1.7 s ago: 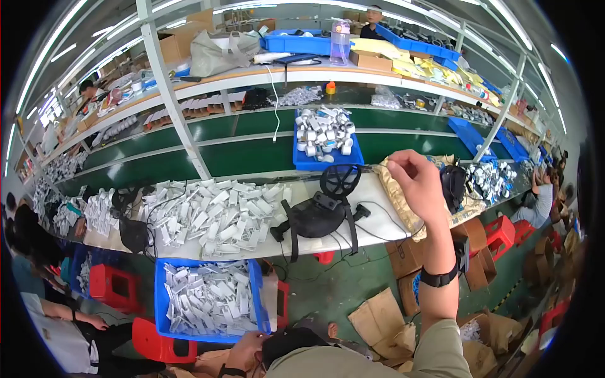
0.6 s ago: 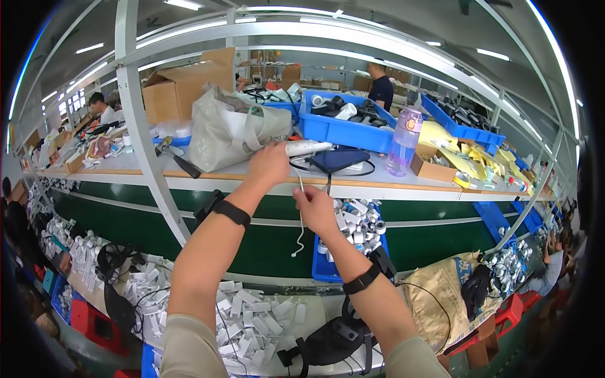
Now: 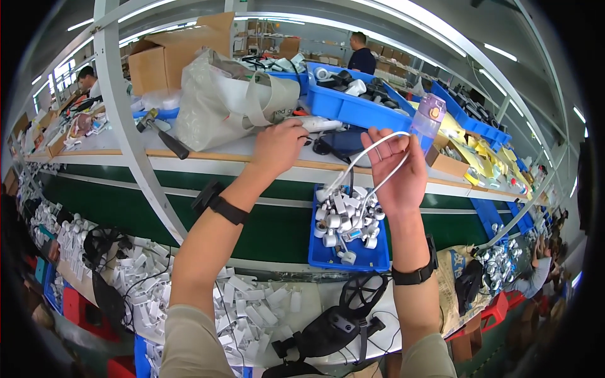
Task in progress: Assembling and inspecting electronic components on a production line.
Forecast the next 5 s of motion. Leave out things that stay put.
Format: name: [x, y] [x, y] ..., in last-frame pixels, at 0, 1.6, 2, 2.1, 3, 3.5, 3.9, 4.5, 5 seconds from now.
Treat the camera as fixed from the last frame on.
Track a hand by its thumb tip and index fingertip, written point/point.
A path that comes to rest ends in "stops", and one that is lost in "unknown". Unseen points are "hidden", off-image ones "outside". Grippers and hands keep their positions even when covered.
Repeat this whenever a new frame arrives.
white USB cable: [389, 137] outside outside outside [490, 374] [500, 372] [508, 369] [516, 354] [532, 331]
black power adapter: hidden hidden hidden hidden hidden [494, 353] [505, 353] [508, 341] [526, 325]
left hand: [305, 142]/[305, 138] outside outside outside [454, 366]/[451, 372] [499, 343]/[498, 348] [510, 345]/[507, 351] [512, 334]/[508, 340] [527, 335]/[524, 340]

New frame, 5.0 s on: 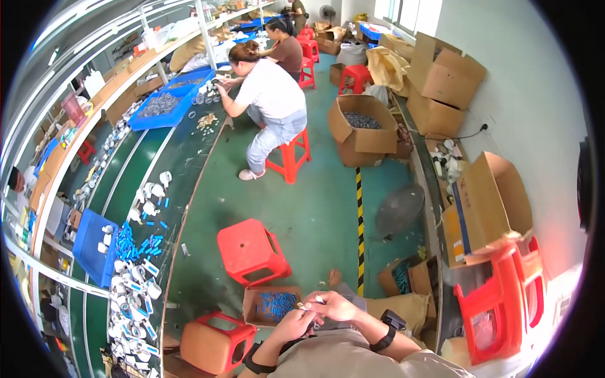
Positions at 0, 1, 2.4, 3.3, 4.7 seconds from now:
white USB cable: [314, 302] [346, 123] [328, 66] [338, 57] [328, 27]
black power adapter: [280, 305] [326, 118] [320, 70] [335, 58] [329, 26]
left hand: [315, 310]/[320, 320] [315, 113]/[319, 114] [320, 69]/[316, 70] [333, 58]/[332, 59] [329, 30]/[329, 29]
right hand: [308, 304]/[306, 309] [337, 113]/[335, 116] [326, 65]/[328, 67] [336, 56]/[337, 59] [329, 26]/[331, 27]

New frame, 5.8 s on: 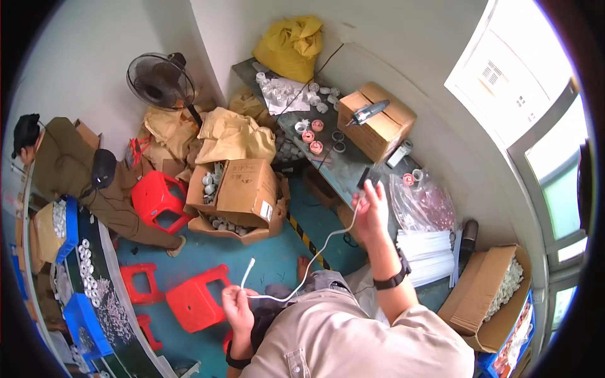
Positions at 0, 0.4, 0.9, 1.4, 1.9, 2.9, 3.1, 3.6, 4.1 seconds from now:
white USB cable: [310, 264] [232, 113] [262, 58] [299, 34] [299, 30] [304, 53] hidden hidden hidden
black power adapter: [368, 179] [347, 85] [334, 39] [338, 37] [341, 35] [336, 29] stops
left hand: [242, 292]/[239, 288] [216, 241]/[216, 236] [225, 172]/[225, 164] [264, 137]/[263, 128] [269, 135]/[269, 130] [311, 133]/[308, 135] [287, 161]/[287, 160] [217, 287]/[212, 281] [266, 331]/[267, 328]
right hand: [369, 185]/[372, 181] [347, 91]/[351, 88] [328, 39]/[334, 45] [335, 39]/[335, 43] [338, 38]/[336, 42] [313, 89]/[312, 92] [290, 143]/[291, 146] [240, 212]/[242, 212] [207, 257]/[210, 257]

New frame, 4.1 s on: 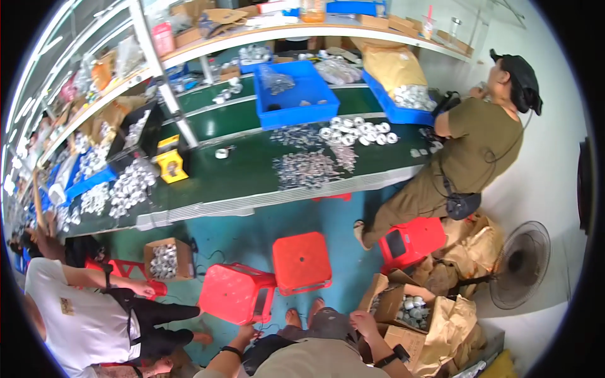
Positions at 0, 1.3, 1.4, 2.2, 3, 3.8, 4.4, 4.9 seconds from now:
round black speaker: [274, 108] [274, 108] [274, 108] [272, 97] [369, 334] outside outside outside
left hand: [254, 325]/[255, 323] [264, 144]/[263, 142] [266, 135]/[264, 133] [272, 102]/[271, 99] [368, 318]/[375, 321] outside outside [426, 374]/outside
right hand: [352, 316]/[350, 316] [349, 279]/[349, 280] [348, 286]/[348, 287] [285, 362]/[284, 366] outside outside outside outside

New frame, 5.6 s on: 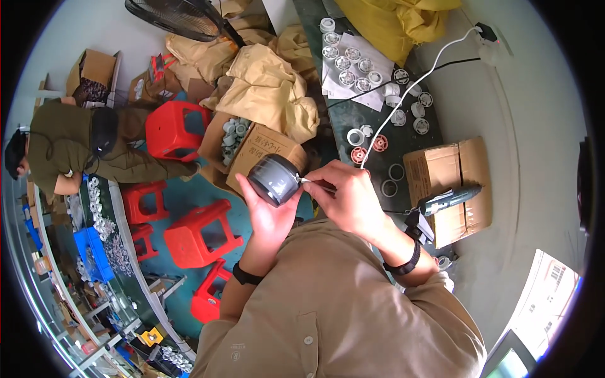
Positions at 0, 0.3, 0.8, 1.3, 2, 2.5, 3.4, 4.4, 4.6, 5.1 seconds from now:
white USB cable: [405, 95] [421, 103] [417, 122] [423, 127] [425, 136] [424, 142] [410, 150] [381, 159] [382, 156] [382, 166]
round black speaker: [274, 180] [276, 183] [278, 188] [262, 198] [266, 215] [272, 217] [292, 210] [291, 184] [287, 187] [292, 190]
left hand: [237, 176]/[271, 160] [235, 180]/[270, 160] [241, 185]/[272, 166] [228, 190]/[275, 168] [222, 211]/[275, 175] [227, 217]/[277, 178] [270, 206]/[295, 182] [271, 175]/[295, 172] [268, 177]/[293, 175] [275, 179]/[299, 179]
right hand: [312, 187]/[312, 179] [313, 189]/[313, 181] [312, 194]/[312, 189] [316, 243]/[328, 229] [308, 258]/[317, 253] [315, 244]/[322, 237] [330, 209]/[334, 202] [337, 227]/[337, 225] [356, 252]/[356, 247] [365, 244]/[370, 240]

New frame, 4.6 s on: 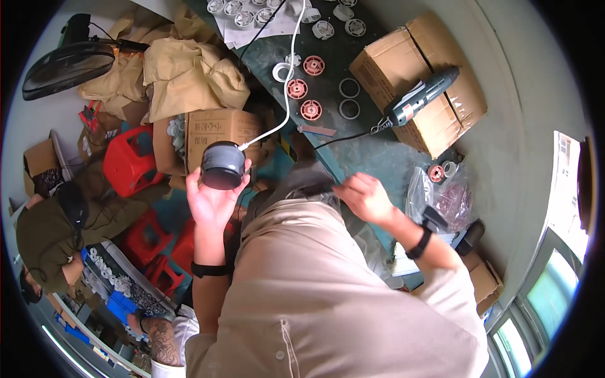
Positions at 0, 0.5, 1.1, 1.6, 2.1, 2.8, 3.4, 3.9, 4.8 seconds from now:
white USB cable: [287, 76] [296, 81] [304, 64] [313, 48] [309, 53] [285, 57] [263, 49] [262, 59] [258, 47]
round black speaker: [223, 165] [232, 165] [230, 165] [229, 166] [215, 185] [237, 170] [240, 172] [247, 175] [232, 159]
black smartphone: [313, 180] [313, 187] [322, 167] [315, 179] hidden hidden hidden hidden hidden
right hand: [341, 197]/[338, 192] [340, 189]/[344, 181] [353, 162]/[352, 154] [321, 183]/[317, 174] [248, 214]/[238, 166] [238, 207]/[237, 135] [249, 164]/[242, 136] [256, 167]/[241, 141] [249, 163]/[241, 137]

